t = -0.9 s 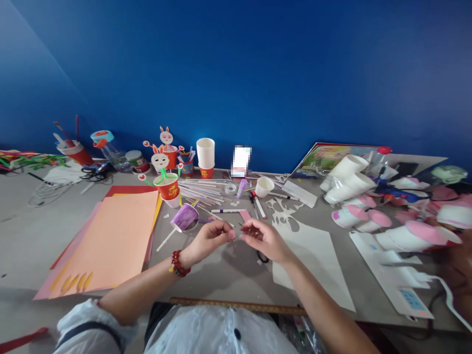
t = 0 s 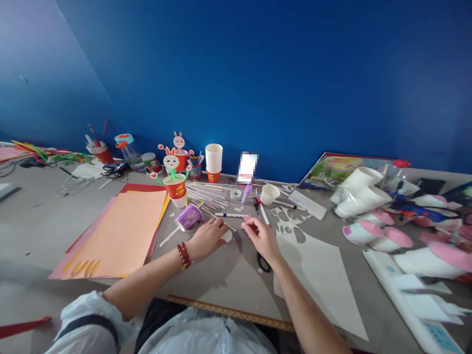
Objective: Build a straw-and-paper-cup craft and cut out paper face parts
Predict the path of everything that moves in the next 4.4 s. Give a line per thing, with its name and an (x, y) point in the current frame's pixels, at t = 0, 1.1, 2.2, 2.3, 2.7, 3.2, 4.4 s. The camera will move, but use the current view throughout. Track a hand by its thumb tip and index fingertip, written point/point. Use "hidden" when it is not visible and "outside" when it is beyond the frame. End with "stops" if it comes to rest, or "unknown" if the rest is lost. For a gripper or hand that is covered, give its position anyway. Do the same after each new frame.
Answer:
small pink paper cutout: hidden hidden (241, 232) (241, 230) (238, 230) (234, 229) (232, 227)
left hand: (224, 240)/(228, 233) (224, 238)/(230, 232) (237, 234)/(241, 235) (238, 230)/(238, 234) (241, 231)/(236, 235) (235, 227)/(233, 233) (233, 225)/(228, 230)
right hand: (244, 224)/(246, 230) (245, 226)/(247, 231) (244, 228)/(246, 236) (244, 227)/(244, 236) (239, 229)/(242, 230) (251, 225)/(255, 231) (241, 183)/(243, 186)

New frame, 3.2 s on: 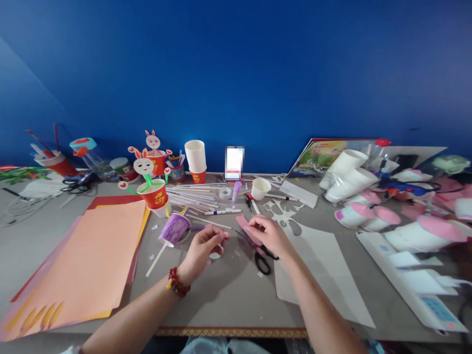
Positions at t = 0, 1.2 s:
right hand: (245, 227)/(249, 233) (229, 181)/(231, 184)

